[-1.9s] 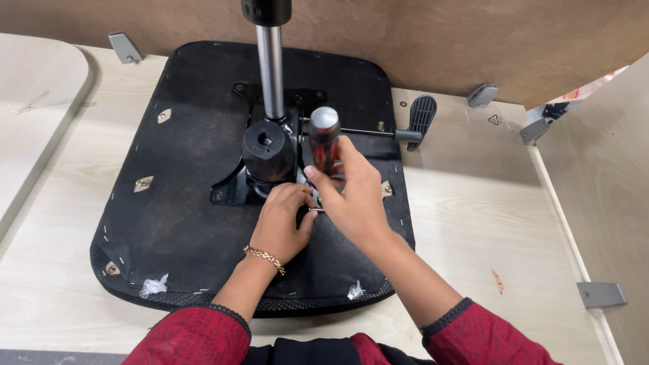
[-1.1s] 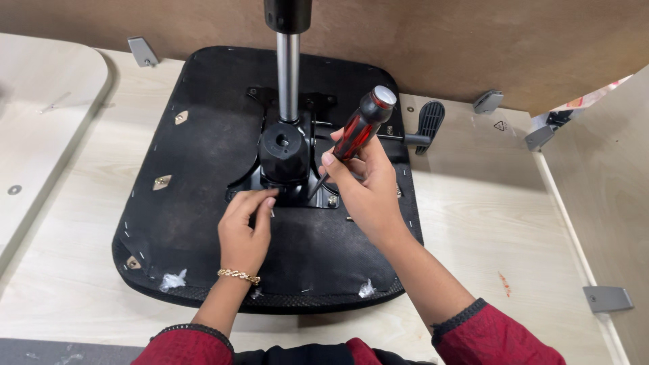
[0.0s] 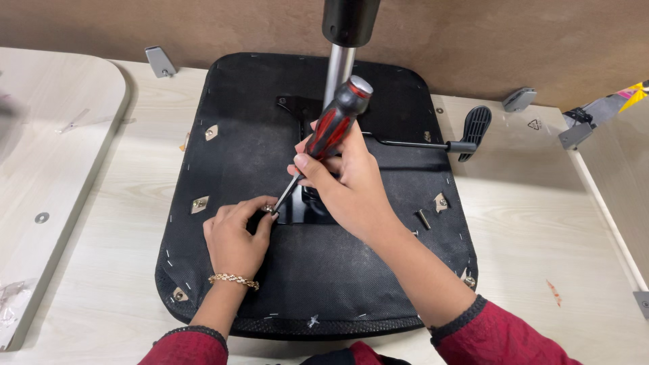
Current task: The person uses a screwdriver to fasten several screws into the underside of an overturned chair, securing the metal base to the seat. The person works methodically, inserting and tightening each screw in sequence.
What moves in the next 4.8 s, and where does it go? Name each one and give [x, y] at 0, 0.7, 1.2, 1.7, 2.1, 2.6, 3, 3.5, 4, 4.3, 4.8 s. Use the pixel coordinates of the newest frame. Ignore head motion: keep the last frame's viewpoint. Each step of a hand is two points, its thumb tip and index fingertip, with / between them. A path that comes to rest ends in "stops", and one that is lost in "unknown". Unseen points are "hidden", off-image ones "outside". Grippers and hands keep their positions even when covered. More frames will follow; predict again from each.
red and black screwdriver: [322, 140] [304, 155] [304, 154] [302, 151] [283, 157] [302, 126] [305, 135] [305, 125] [306, 128] [306, 129] [297, 136]
left hand: [273, 215]/[273, 204] [274, 213]/[266, 207] [273, 213]/[268, 200] [273, 212]/[270, 199] [274, 212]/[270, 202] [253, 207]/[257, 205] [260, 209]/[261, 208] [271, 207]/[262, 203] [271, 209]/[278, 195] [277, 210]/[266, 199] [278, 212]/[271, 203]
right hand: [303, 157]/[316, 125] [285, 173]/[301, 142] [282, 172]/[298, 143] [282, 171]/[299, 136] [267, 186]/[285, 154] [276, 142]/[300, 100] [279, 148]/[306, 111] [280, 135]/[301, 104] [284, 142]/[303, 113] [285, 141]/[301, 103] [275, 155]/[292, 118]

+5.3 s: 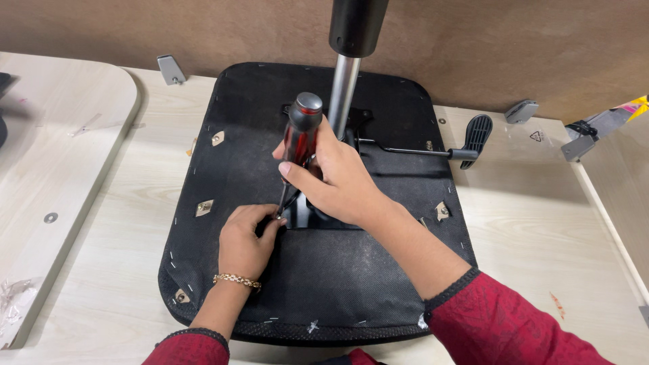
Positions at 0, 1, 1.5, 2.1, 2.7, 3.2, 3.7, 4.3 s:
red and black screwdriver: [298, 148] [290, 147] [279, 143] [281, 143] [287, 147] [292, 153] [284, 147] [228, 279]
left hand: [282, 220]/[275, 211] [287, 219]/[275, 207] [279, 221]/[280, 198] [282, 219]/[276, 211] [289, 219]/[272, 210] [283, 222]/[290, 211] [289, 218]/[275, 214] [278, 226]/[284, 217]
right hand: [282, 166]/[291, 135] [271, 166]/[294, 146] [265, 172]/[286, 148] [270, 170]/[274, 137] [266, 173]/[282, 146] [264, 166]/[274, 147] [265, 175]/[276, 140] [238, 239]/[227, 189]

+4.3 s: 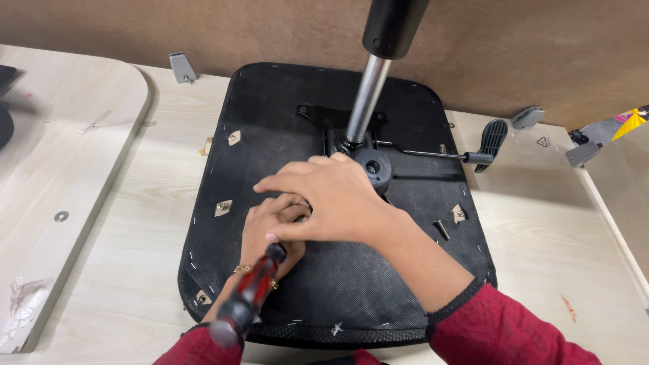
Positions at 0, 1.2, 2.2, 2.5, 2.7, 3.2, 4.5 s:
red and black screwdriver: [260, 279] [322, 174] [321, 172] [316, 168] [303, 165] [287, 151] [271, 155]
left hand: [297, 227]/[302, 218] [275, 211]/[277, 188] [290, 217]/[294, 203] [288, 218]/[292, 202] [278, 212]/[283, 183] [301, 166]/[277, 138] [303, 151]/[275, 134]
right hand: [269, 240]/[258, 190] [303, 199]/[305, 177] [303, 200]/[311, 177] [296, 196]/[308, 177] [290, 195]/[304, 179] [287, 190]/[306, 167] [284, 188]/[292, 165]

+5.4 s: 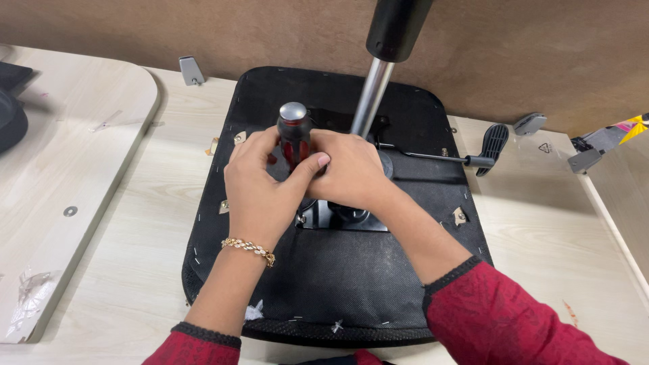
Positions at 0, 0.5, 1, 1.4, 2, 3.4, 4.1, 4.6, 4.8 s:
red and black screwdriver: [295, 154] [292, 150] [301, 163] [294, 163] [289, 158] [310, 144] [311, 146] [311, 150] [302, 147]
left hand: [323, 159]/[294, 132] [311, 159]/[286, 127] [327, 167]/[299, 142] [323, 162]/[291, 137] [315, 161]/[288, 137] [298, 214]/[295, 202] [290, 212]/[296, 178] [340, 135]/[307, 110] [315, 129]/[294, 102]
right hand: [304, 181]/[314, 166] [299, 182]/[293, 159] [311, 188]/[313, 167] [309, 188]/[306, 163] [297, 195]/[298, 162] [281, 181]/[303, 157] [289, 174]/[310, 147] [308, 175]/[325, 160] [303, 177]/[303, 148]

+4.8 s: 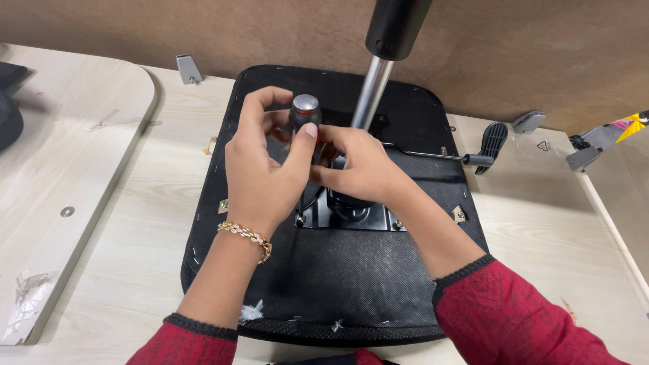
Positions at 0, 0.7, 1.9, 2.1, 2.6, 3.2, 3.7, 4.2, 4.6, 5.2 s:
red and black screwdriver: [302, 146] [306, 157] [298, 157] [297, 153] [299, 155] [307, 159] [306, 152] [301, 154] [301, 153] [295, 154]
left hand: [315, 128]/[294, 101] [338, 143]/[310, 120] [326, 136]/[300, 119] [323, 137]/[299, 114] [327, 143]/[299, 122] [339, 145]/[309, 126] [327, 142]/[300, 117] [329, 140]/[296, 112] [323, 143]/[295, 110] [314, 142]/[284, 118]

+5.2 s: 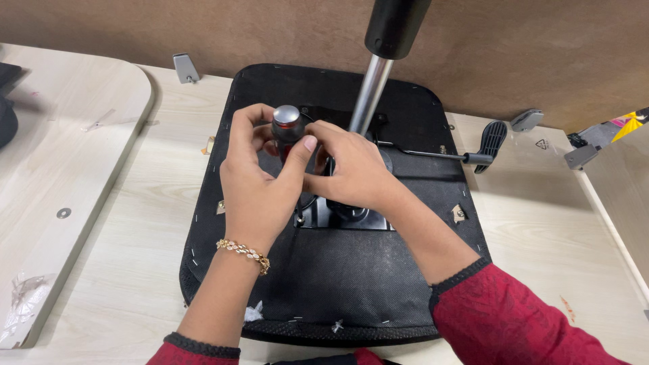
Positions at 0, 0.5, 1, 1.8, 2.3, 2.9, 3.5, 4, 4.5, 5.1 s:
left hand: [310, 142]/[279, 119] [309, 142]/[286, 112] [317, 145]/[293, 115] [318, 144]/[280, 130] [316, 140]/[290, 123] [319, 140]/[293, 116] [305, 146]/[293, 117] [319, 146]/[299, 120] [320, 146]/[296, 119] [319, 143]/[295, 117]

